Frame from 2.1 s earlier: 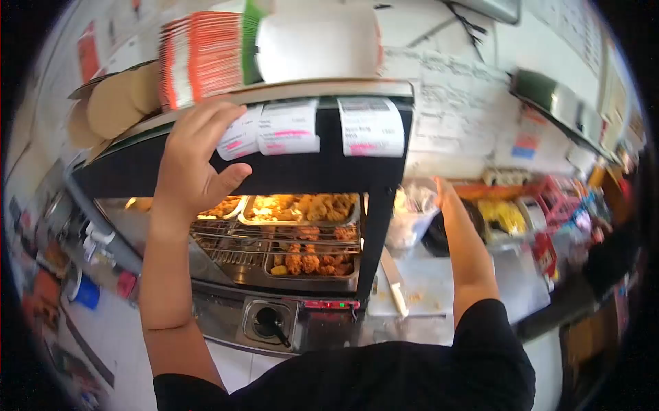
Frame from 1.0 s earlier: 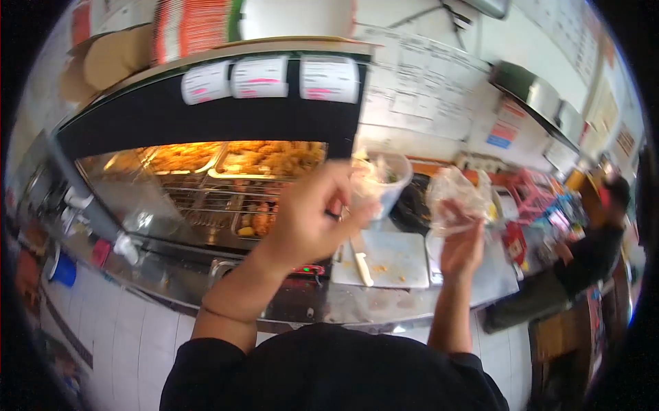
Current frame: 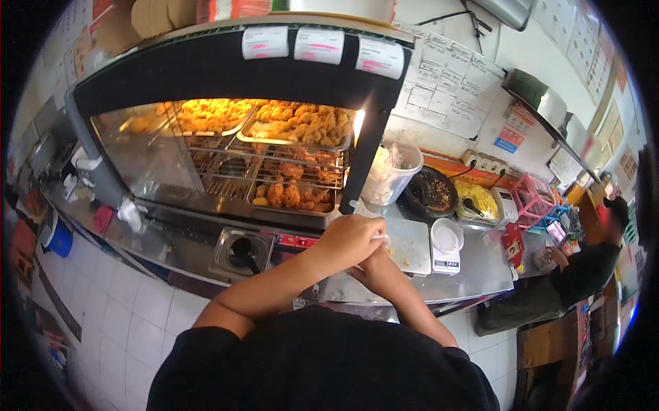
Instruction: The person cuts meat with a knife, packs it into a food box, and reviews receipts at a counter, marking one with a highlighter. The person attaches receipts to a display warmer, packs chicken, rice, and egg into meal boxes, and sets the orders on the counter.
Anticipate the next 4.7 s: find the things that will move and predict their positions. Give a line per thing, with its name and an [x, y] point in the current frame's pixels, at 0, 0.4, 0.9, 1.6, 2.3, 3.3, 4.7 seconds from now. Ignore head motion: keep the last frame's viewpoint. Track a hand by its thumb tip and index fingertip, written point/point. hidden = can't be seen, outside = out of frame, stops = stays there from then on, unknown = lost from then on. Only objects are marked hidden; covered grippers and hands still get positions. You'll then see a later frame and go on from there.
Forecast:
white receipt with pink highlights: [380, 58] [380, 58] [380, 58] [380, 58] [378, 74] [376, 73] [351, 57]
left hand: [383, 237]/[380, 231] [393, 250]/[387, 247] [403, 263]/[401, 258] [400, 108]/[392, 90] [374, 101]/[352, 86] [368, 104]/[349, 97] [385, 245]/[378, 242]
right hand: [350, 265]/[348, 245] [358, 264]/[354, 251] [351, 256]/[345, 233] [430, 72]/[435, 36] [404, 41]/[399, 32] [410, 45]/[395, 30] [598, 235]/[604, 217]

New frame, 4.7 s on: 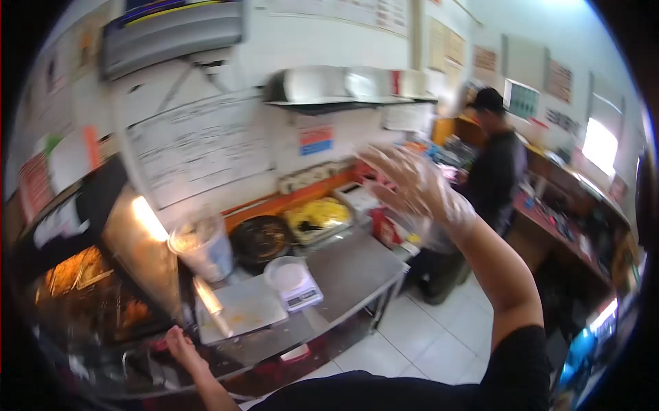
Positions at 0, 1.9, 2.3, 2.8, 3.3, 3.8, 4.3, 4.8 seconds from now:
red cardboard meal box: hidden [433, 120] [366, 236] stops
left hand: [175, 324]/[173, 324] [340, 113]/[333, 105] [312, 333]/[297, 329] outside unknown
right hand: [375, 181]/[369, 151] [414, 100]/[411, 91] [381, 214]/[376, 206] [246, 242]/[243, 226] [82, 348]/[78, 336] unknown

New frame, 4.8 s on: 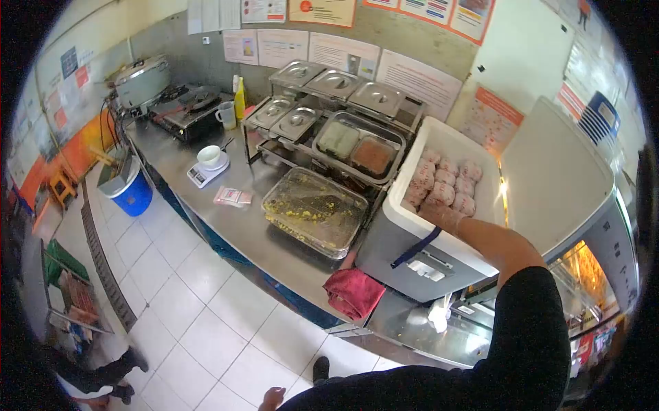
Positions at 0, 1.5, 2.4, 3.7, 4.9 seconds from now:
left hand: [283, 387]/[279, 385] [429, 388]/[422, 384] unknown
right hand: [424, 225]/[422, 222] outside/[546, 406] unknown

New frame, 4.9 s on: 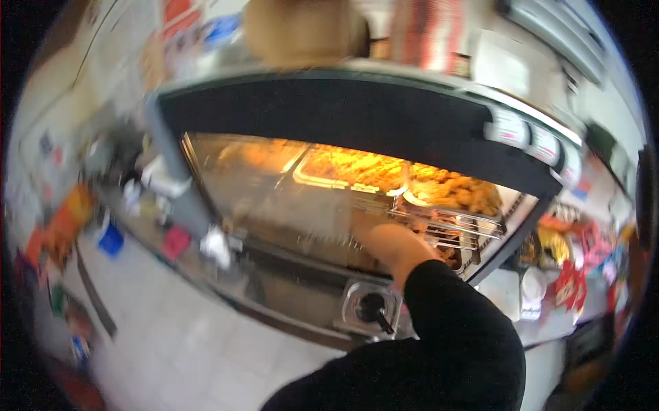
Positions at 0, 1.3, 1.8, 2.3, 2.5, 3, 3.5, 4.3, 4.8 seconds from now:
white receipt with pink highlights: [569, 164] [569, 164] [559, 172] [529, 270] [535, 261] [532, 261] [523, 265] [520, 267] [526, 267]
fried chicken piece: hidden [463, 265] [538, 258] [536, 237] stops
black stone pestle: hidden hidden [516, 235] [516, 235] [515, 232] [543, 219] [525, 237] [535, 242] [533, 239]
left hand: [280, 382]/[277, 383] [498, 281]/[500, 252] [554, 181]/[551, 162] [517, 283]/[521, 274] [526, 280]/[529, 269] [524, 277]/[525, 269] [515, 281]/[516, 273] [512, 282]/[513, 274] [518, 282]/[519, 274]
right hand: [344, 223]/[340, 215] [473, 258]/[461, 251] [540, 249]/[535, 254] [522, 239]/[528, 229] [518, 239]/[524, 230] [543, 224]/[547, 216] [528, 236]/[528, 230] [538, 238]/[540, 235] [536, 236]/[537, 236]

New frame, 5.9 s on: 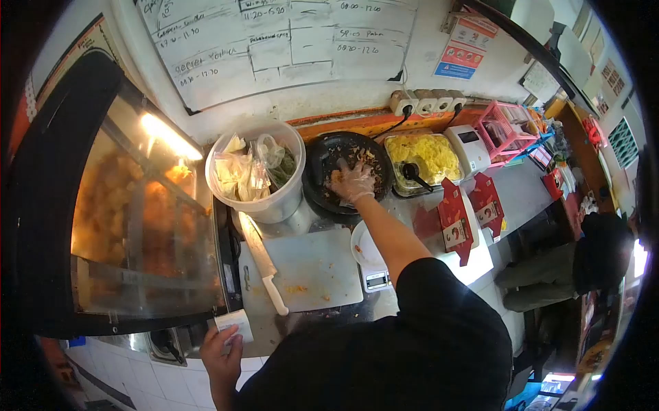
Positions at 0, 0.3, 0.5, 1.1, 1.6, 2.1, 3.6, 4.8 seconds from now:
white receipt with pink highlights: [234, 327] [232, 342] [231, 339] [332, 321] [430, 286] [431, 279] [408, 308] [312, 305]
fried chicken piece: [342, 182] [341, 185] [344, 176] [487, 186] [466, 212] [458, 211] [461, 230] [461, 230]
left hand: [240, 339]/[236, 328] [238, 352]/[232, 341] [234, 349]/[231, 340] [330, 329]/[331, 319] [430, 296]/[429, 286] [432, 288]/[429, 275] [415, 316]/[404, 304] [319, 312]/[309, 298]
right hand: [333, 179]/[345, 165] [334, 184]/[335, 178] [336, 176]/[338, 172] [480, 181]/[474, 180] [476, 201]/[472, 196] [460, 210]/[456, 205] [412, 176]/[410, 170] [415, 180]/[416, 175]

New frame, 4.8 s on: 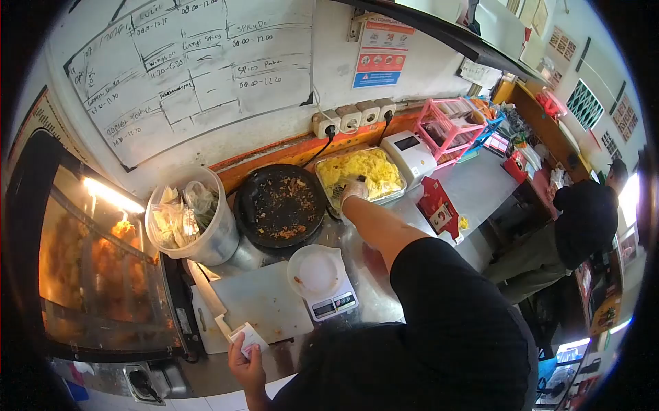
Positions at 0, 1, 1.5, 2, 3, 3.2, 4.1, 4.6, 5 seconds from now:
white receipt with pink highlights: [247, 340] [248, 336] [251, 338] [280, 351] [402, 314] [396, 322] [296, 340] [252, 332] [249, 327]
black serving scoop: [341, 191] [347, 195] [342, 197] [367, 175] [424, 273] [423, 272] [345, 192] [333, 188] [346, 193]
left hand: [256, 347]/[244, 334] [256, 343]/[245, 331] [261, 346]/[249, 333] [291, 358]/[276, 347] [408, 320]/[398, 307] [403, 329]/[392, 317] [301, 346]/[289, 334] [257, 339]/[246, 326] [255, 334]/[245, 321]
right hand: [351, 199]/[352, 195] [354, 197]/[350, 198] [348, 213]/[345, 196] [364, 186]/[372, 185] [431, 271]/[421, 262] [430, 270]/[420, 260] [349, 195]/[347, 184] [340, 190]/[335, 182] [352, 197]/[353, 188]

